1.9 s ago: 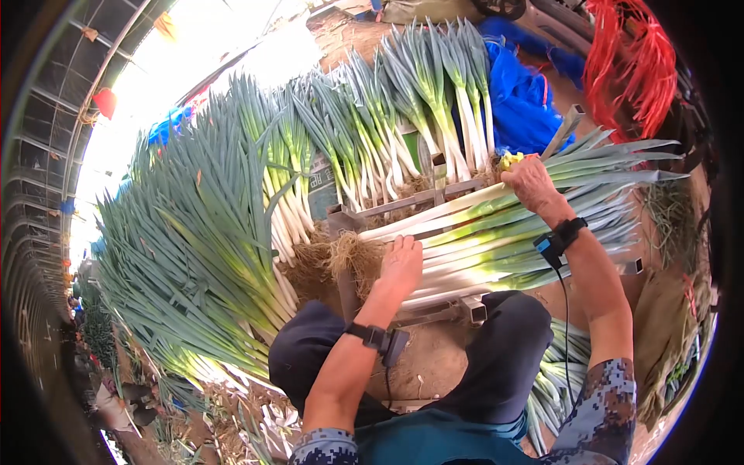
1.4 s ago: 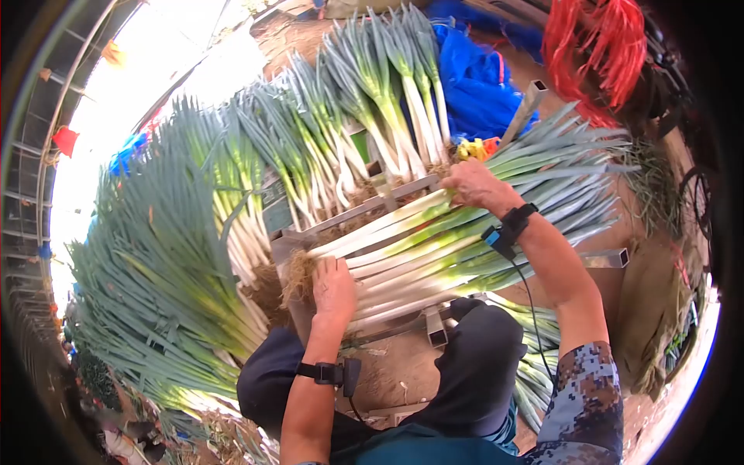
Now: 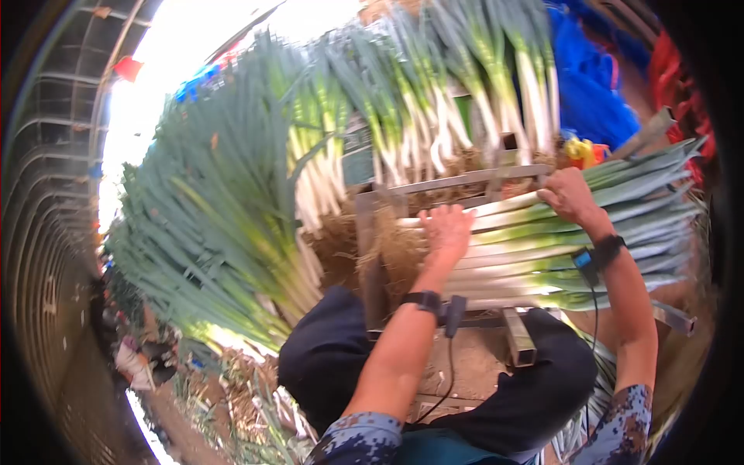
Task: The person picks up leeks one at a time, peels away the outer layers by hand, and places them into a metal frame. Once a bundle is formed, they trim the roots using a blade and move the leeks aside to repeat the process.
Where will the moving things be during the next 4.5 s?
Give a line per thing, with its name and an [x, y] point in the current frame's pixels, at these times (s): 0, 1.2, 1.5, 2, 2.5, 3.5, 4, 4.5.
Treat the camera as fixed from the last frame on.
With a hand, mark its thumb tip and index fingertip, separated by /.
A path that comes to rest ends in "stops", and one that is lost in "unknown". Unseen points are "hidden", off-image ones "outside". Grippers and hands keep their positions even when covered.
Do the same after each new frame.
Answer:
slender leek with long leaves: hidden hidden hidden [239, 294] [217, 308] [206, 329] [221, 322] [221, 332]
left hand: [473, 212]/[458, 215] [315, 304]/[311, 303] [310, 290]/[308, 294] [300, 308]/[296, 315] [277, 338]/[284, 332] [256, 331]/[256, 332] [276, 327]/[281, 337] [297, 265]/[266, 267]
right hand: [542, 197]/[549, 193] [525, 206]/[519, 192] stops

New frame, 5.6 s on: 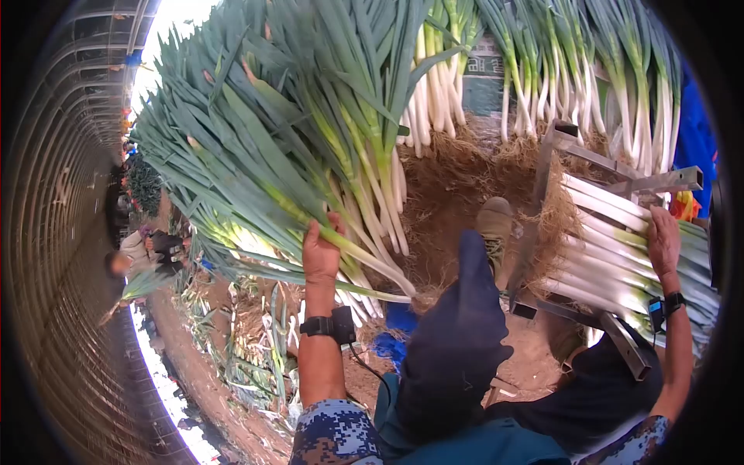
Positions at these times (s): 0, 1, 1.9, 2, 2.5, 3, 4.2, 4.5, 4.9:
leek with curved white stalk: [300, 216] [313, 260] [316, 276] stops
leek with broad green leaves: hidden hidden [326, 201] [312, 219] [298, 246] [321, 247] hidden hidden hidden
pair of thin leeks: hidden hidden hidden hidden hidden [368, 155] [285, 245] [307, 249] [320, 248]
left hand: [310, 221]/[318, 213] [327, 263]/[330, 263] [343, 214]/[334, 208] [333, 228]/[324, 222] [319, 245]/[315, 247] [389, 180]/[371, 173] [319, 239]/[305, 234] [331, 243]/[326, 248] [349, 246]/[347, 256]

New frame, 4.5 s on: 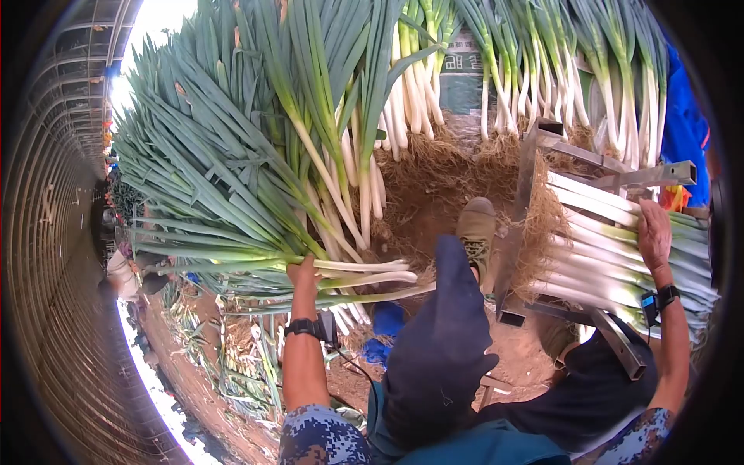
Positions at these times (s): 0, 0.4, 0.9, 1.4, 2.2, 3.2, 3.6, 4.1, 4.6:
thin leek with long pale stalk: [294, 122] [294, 122] [297, 113] [198, 237] [269, 264] hidden hidden hidden hidden
thick leek with long white stalk: hidden hidden [330, 134] [330, 134] [338, 146] [142, 217] [229, 337] [324, 437] [341, 432]
left hand: [312, 254]/[307, 258] [330, 255]/[329, 265] [329, 164]/[321, 163] [270, 229]/[271, 227] [373, 170]/[362, 167] [160, 219]/[156, 217] [246, 354]/[247, 328] [341, 422]/[318, 408] [336, 406]/[334, 396]
right hand: [645, 216]/[644, 202] [645, 215]/[644, 201] [645, 216]/[644, 202] [645, 216]/[645, 202] [645, 216]/[645, 201] [690, 233]/[687, 224] outside [331, 434]/[325, 404] [350, 429]/[340, 405]

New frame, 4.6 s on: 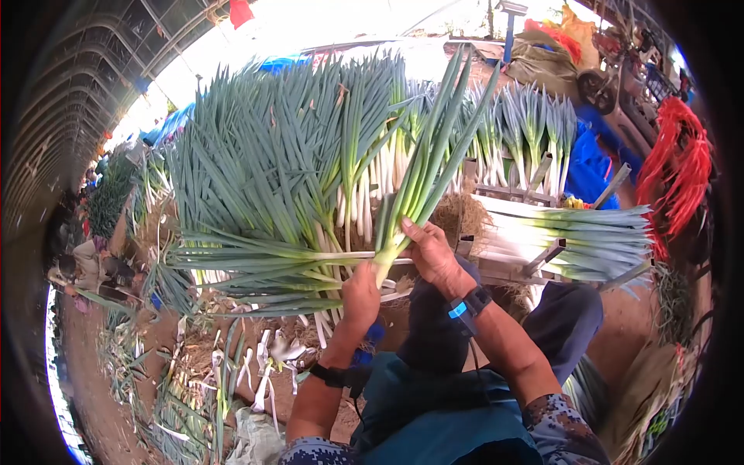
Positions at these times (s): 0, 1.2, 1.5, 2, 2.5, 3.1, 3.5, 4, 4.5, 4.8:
thick leek with long white stalk: [392, 246] [364, 221] [386, 205] [368, 192] [384, 182] [407, 186] [521, 154] [586, 183] [571, 180] [571, 189]
thin outer leek leaf: hidden [257, 294] [208, 370] [204, 363] hidden hidden hidden hidden hidden hidden
left hand: [373, 269]/[371, 264] [252, 309]/[262, 308] [202, 373]/[209, 367] [252, 328]/[222, 305] [325, 327]/[334, 329] [294, 319]/[302, 314] [354, 244]/[357, 239] [481, 178]/[478, 180] [498, 190]/[496, 185] [516, 195]/[509, 193]
right hand: [405, 221]/[394, 221] [362, 188]/[364, 205] [382, 173]/[377, 191] [366, 169]/[360, 183] [380, 144]/[388, 150] [431, 146]/[433, 143] [597, 108]/[586, 108] [638, 182]/[637, 183] [601, 181]/[603, 179] [595, 190]/[598, 187]

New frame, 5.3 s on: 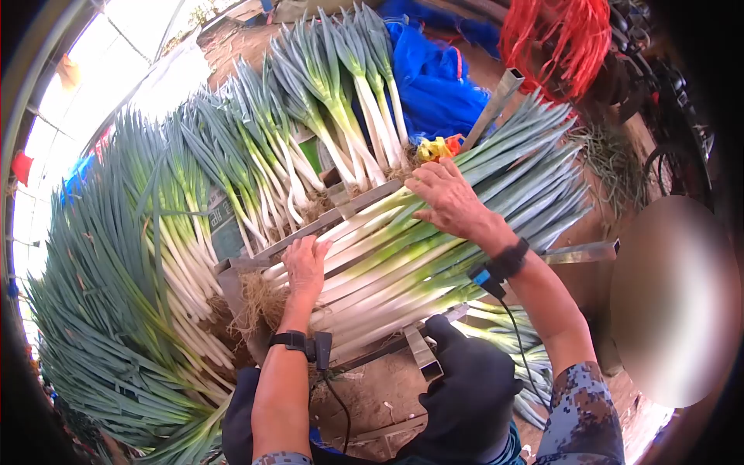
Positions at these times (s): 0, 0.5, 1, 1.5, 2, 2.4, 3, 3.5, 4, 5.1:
thick leek with long white stalk: [407, 194] [405, 197] [405, 201] [399, 201] [399, 203] [388, 206] [392, 204] [392, 209] stops
left hand: [329, 243]/[317, 240] [330, 245]/[315, 243] [330, 246]/[316, 243] [328, 245]/[312, 240] [327, 246]/[314, 247] [312, 244]/[307, 254] [309, 254]/[299, 250] [337, 287]/[308, 251] [328, 282]/[309, 251] [334, 305]/[322, 287]
right hand: [422, 207]/[413, 181] [414, 191]/[406, 181] [412, 192]/[407, 187] [413, 207]/[399, 187] [393, 210]/[404, 196] [384, 209]/[407, 192] [388, 216]/[397, 191] [403, 242]/[392, 201] [402, 244]/[391, 204] [475, 269]/[472, 276]

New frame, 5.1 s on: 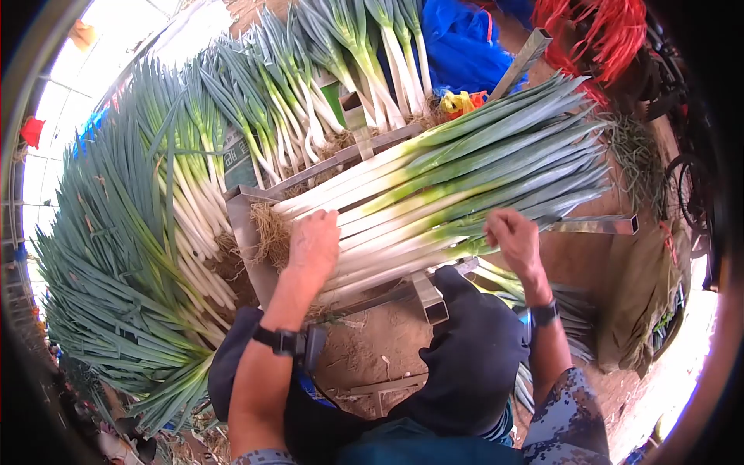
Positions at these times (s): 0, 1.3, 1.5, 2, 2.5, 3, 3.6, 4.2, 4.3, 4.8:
left hand: [343, 240]/[332, 222] [367, 248]/[329, 227] [363, 235]/[327, 214] [311, 229]/[291, 207] [293, 269]/[282, 248] [305, 289]/[291, 266] [293, 319]/[279, 304] [259, 410]/[245, 390] [225, 417]/[210, 395] [303, 418]/[301, 414]
right hand: [490, 218]/[487, 226] [397, 159]/[401, 158] [394, 159]/[400, 157] [399, 157]/[403, 156] [399, 159]/[403, 154] [449, 136]/[439, 126] unknown

